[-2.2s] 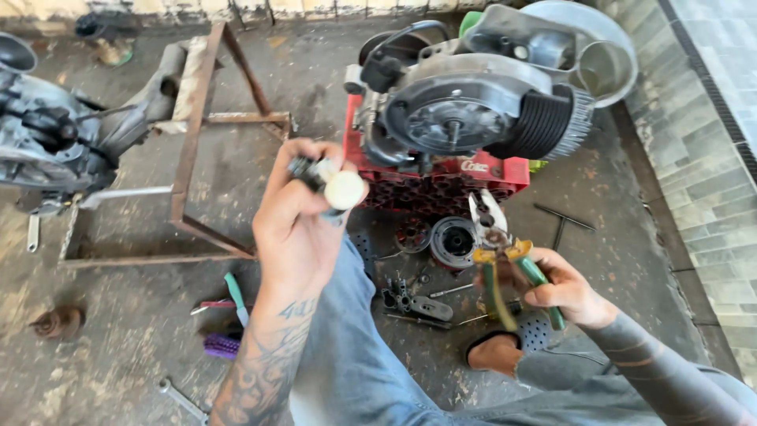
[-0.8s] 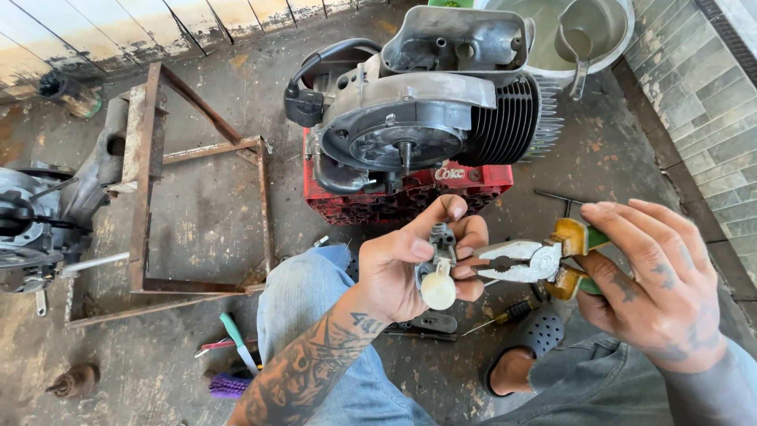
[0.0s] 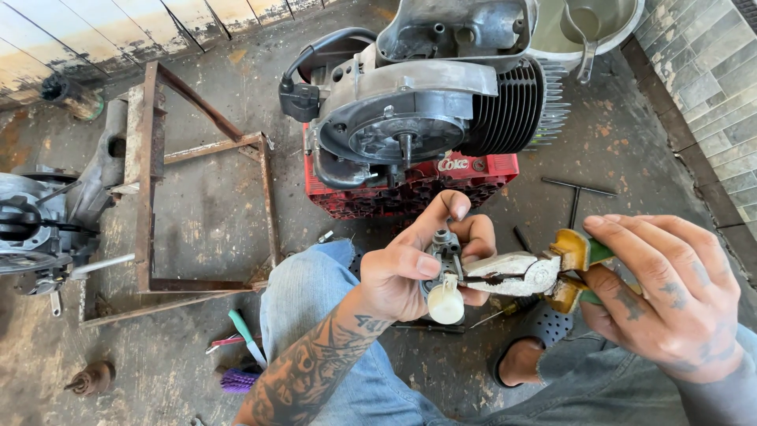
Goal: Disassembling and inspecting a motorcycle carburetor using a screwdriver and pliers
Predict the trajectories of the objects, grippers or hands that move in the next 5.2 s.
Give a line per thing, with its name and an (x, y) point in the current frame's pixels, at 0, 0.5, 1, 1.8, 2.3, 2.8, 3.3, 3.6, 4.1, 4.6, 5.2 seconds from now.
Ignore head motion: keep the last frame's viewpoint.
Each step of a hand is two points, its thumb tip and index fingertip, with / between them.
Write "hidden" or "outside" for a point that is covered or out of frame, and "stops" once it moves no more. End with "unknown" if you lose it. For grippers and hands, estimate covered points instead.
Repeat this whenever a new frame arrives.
green and yellow handled pliers: (556, 273) (562, 278) (562, 279) (572, 280) (571, 278) (571, 278) (578, 277) (576, 276) (581, 277) (585, 273) (588, 274)
small metal carburetor float cover: (442, 254) (441, 255) (436, 255) (444, 260) (442, 259) (446, 261) (451, 260) (452, 258) (458, 257) (467, 258) (471, 262)
white plastic carburetor float: (446, 304) (448, 304) (444, 304) (447, 308) (447, 307) (451, 309) (458, 309) (461, 312) (467, 309) (481, 308) (484, 311)
left hand: (429, 268)/(456, 216) (428, 270)/(452, 214) (426, 272)/(446, 217) (431, 273)/(456, 223) (431, 271)/(455, 221) (435, 274)/(458, 223) (446, 274)/(467, 224) (465, 288)/(474, 221) (473, 285)/(480, 227) (487, 290)/(490, 233) (490, 291)/(493, 236)
right hand: (586, 272)/(598, 264) (590, 277)/(606, 270) (593, 276)/(604, 275) (598, 274)/(608, 276) (604, 267)/(609, 274) (600, 268)/(609, 274) (605, 271)/(614, 271) (605, 269)/(615, 268) (616, 276)/(619, 275) (622, 269)/(622, 269) (627, 270)/(626, 269)

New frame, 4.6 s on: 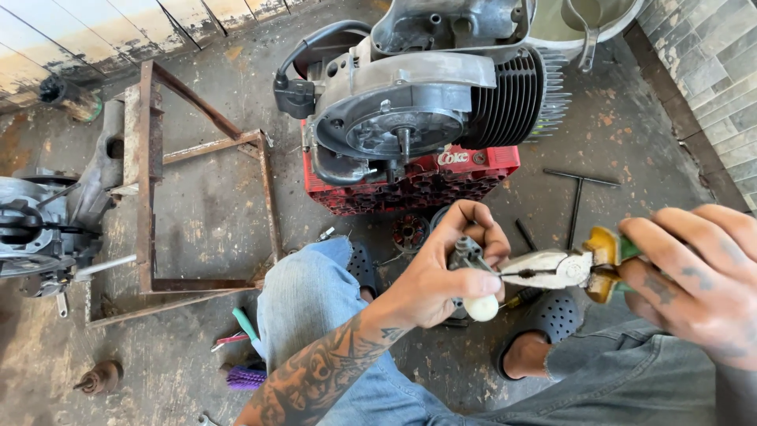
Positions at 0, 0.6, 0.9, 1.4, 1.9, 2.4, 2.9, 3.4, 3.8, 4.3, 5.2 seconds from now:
green and yellow handled pliers: (588, 267) (591, 269) (595, 271) (591, 274) (592, 269) (610, 289) (611, 289) (607, 293) (600, 292) (591, 287) (597, 301)
small metal carburetor float cover: (466, 256) (470, 259) (472, 260) (475, 262) (475, 260) (481, 270) (481, 275) (480, 278) (477, 273) (471, 265) (470, 289)
white plastic carburetor float: (481, 306) (484, 309) (487, 311) (487, 312) (489, 303) (492, 319) (500, 323) (491, 324) (483, 318) (479, 305) (487, 332)
left hand: (487, 288)/(489, 229) (490, 289)/(492, 232) (491, 291)/(492, 234) (492, 291)/(498, 240) (490, 274)/(499, 238) (492, 290)/(513, 247) (480, 293)/(513, 250) (481, 296)/(517, 251) (476, 289)/(501, 246) (469, 274)/(488, 237) (472, 312)/(477, 271)
right hand: (626, 263)/(627, 263) (631, 264)/(631, 263) (634, 275)/(630, 264) (633, 286)/(628, 269) (634, 271)/(631, 266) (668, 271)/(652, 279) (668, 274)/(653, 280) (661, 280)/(649, 284) (649, 292)/(642, 288) (642, 303)/(634, 288) (642, 324)/(639, 302)

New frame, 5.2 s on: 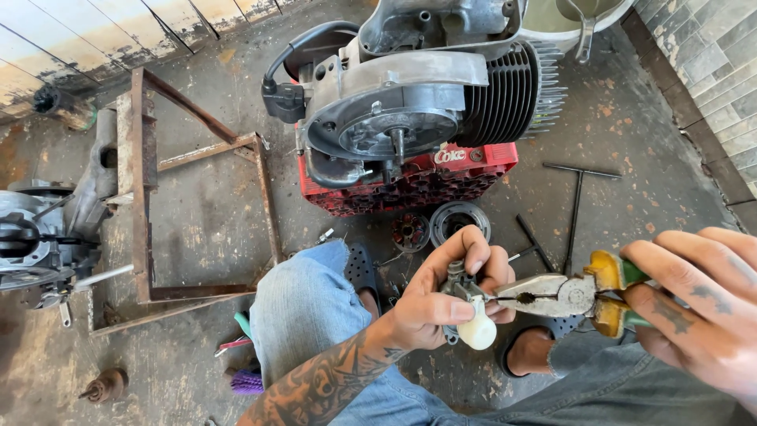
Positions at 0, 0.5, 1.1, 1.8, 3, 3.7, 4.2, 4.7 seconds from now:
green and yellow handled pliers: (591, 293) (576, 291) (586, 270) (574, 259) (574, 279) (584, 280) (566, 235) (519, 242)
small metal carburetor float cover: (459, 288) (455, 282) (467, 279) (461, 264) (466, 266) (451, 268) (377, 235) (330, 247)
white plastic carburetor float: (477, 330) (471, 318) (486, 289) (472, 289) (472, 305) (461, 310) (369, 252) (320, 260)
thin metal float pin: (490, 297) (488, 287) (496, 256) (483, 258) (481, 277) (492, 284) (498, 231) hidden
left hand: (462, 311)/(466, 269) (461, 298)/(462, 260) (469, 266)/(478, 253) (462, 265)/(472, 253) (465, 283)/(474, 256) (459, 285)/(463, 262) (365, 231)/(374, 213) (315, 239)/(327, 229)
right hand: (638, 315)/(634, 293) (627, 322)/(607, 293) (635, 306)/(620, 275) (631, 272)/(618, 254) (626, 292)/(622, 275) (624, 295)/(625, 274) (607, 253)/(593, 237) (541, 253)/(530, 246)

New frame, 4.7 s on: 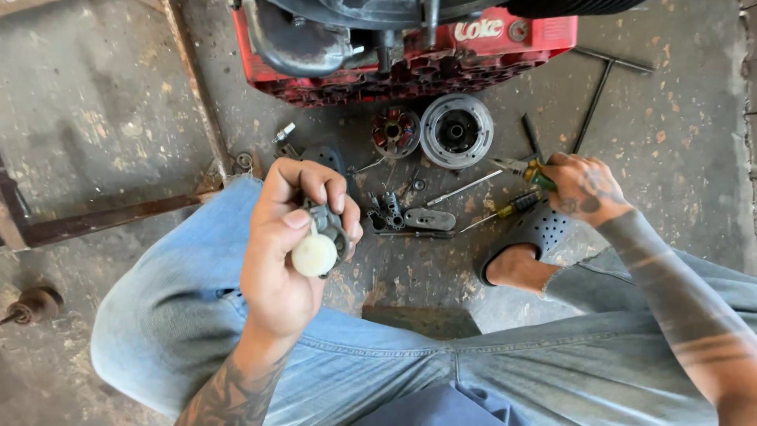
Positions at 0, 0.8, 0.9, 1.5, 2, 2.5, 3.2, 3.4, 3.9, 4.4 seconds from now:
green and yellow handled pliers: (530, 170) (580, 85) (595, 62) (619, 43) (619, 39) (631, 47) (497, 230) (493, 223) (475, 240) (475, 240)
small metal carburetor float cover: (328, 230) (285, 219) (296, 218) (331, 219) (324, 219) (346, 196) (401, 217) (424, 219) (474, 207) (471, 185)
white plastic carburetor float: (313, 254) (261, 223) (279, 221) (327, 222) (319, 224) (349, 192) (414, 198) (445, 213) (512, 224) (513, 198)
left hand: (302, 219)/(319, 197) (249, 209)/(273, 190) (261, 205)/(283, 185) (303, 203)/(317, 183) (296, 202)/(311, 186) (327, 184)/(344, 165) (404, 168)/(414, 167) (433, 182)/(449, 187) (484, 175)/(501, 190) (478, 159)/(494, 165)
right hand: (553, 184)/(541, 174) (598, 95)/(599, 99) (611, 89)/(614, 75) (637, 68)/(637, 53) (645, 53)/(645, 54) (656, 87)/(651, 65) (516, 238)/(503, 225) (504, 227)/(500, 220) (523, 180)/(519, 156) (481, 195)/(489, 154)

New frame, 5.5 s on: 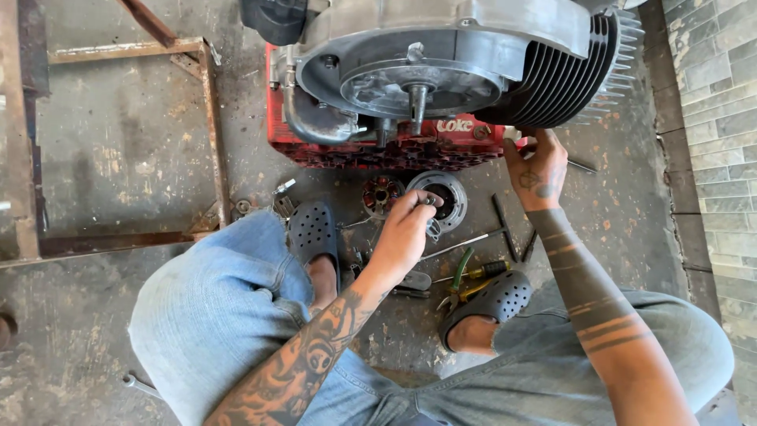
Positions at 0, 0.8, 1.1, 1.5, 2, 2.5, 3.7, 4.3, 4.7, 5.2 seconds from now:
small metal carburetor float cover: (429, 209) (437, 211) (433, 214) (427, 256) (418, 277) (408, 257) (435, 243) stops
grey metal carburetor body: (382, 264) (382, 264) (382, 264) (382, 264) (382, 264) (382, 264) (382, 264) (376, 263) (390, 260) (438, 217)
left hand: (433, 213)/(444, 207) (438, 212)/(446, 201) (445, 218)/(446, 204) (438, 254)/(425, 248) (411, 270)/(408, 268) (414, 260)/(409, 245) (354, 282)/(356, 261) (351, 268)/(356, 247) (367, 259)/(355, 245) (426, 198)/(453, 195)
right hand: (509, 146)/(523, 132) (506, 138)/(514, 128) (505, 168)/(515, 155) (438, 275)/(438, 251) (433, 275)/(426, 276) (449, 262)/(445, 246) (438, 252)/(429, 236) (384, 287)/(381, 255) (386, 276)/(391, 251) (438, 255)/(451, 211)

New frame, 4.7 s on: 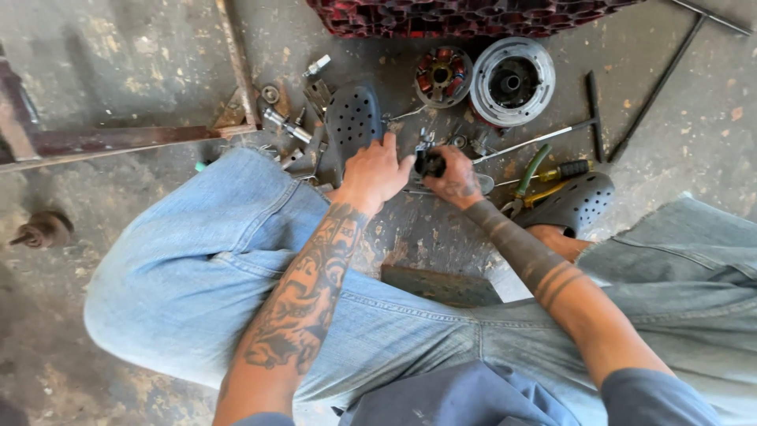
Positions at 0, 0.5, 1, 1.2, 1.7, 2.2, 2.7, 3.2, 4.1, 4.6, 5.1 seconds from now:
grey metal carburetor body: (428, 162) (506, 105) (460, 113) (452, 99) (543, 145) (569, 127) (537, 112) (512, 110) (510, 103) (479, 152) (541, 312)
yellow and black handled screwdriver: (548, 175) (548, 175) (548, 175) (548, 175) (548, 175) (548, 175) (599, 185) (581, 180) (643, 216) outside hidden
left hand: (406, 160)/(391, 145) (494, 69)/(524, 68) (433, 79)/(469, 83) (414, 61)/(451, 62) (524, 108)/(548, 103) (524, 74)/(574, 82) (478, 61)/(544, 61) (454, 53)/(523, 51) (449, 35)/(523, 52) (393, 69)/(487, 54) (389, 173)/(592, 132)
right hand: (424, 179)/(429, 151) (499, 149)/(521, 91) (525, 144)/(527, 111) (535, 176)/(535, 168) (506, 177)/(520, 151) (521, 171)/(531, 158) (540, 166)/(541, 166) (512, 177)/(524, 172) (552, 165)/(559, 176) (700, 253)/(731, 222) (732, 265)/(746, 242)

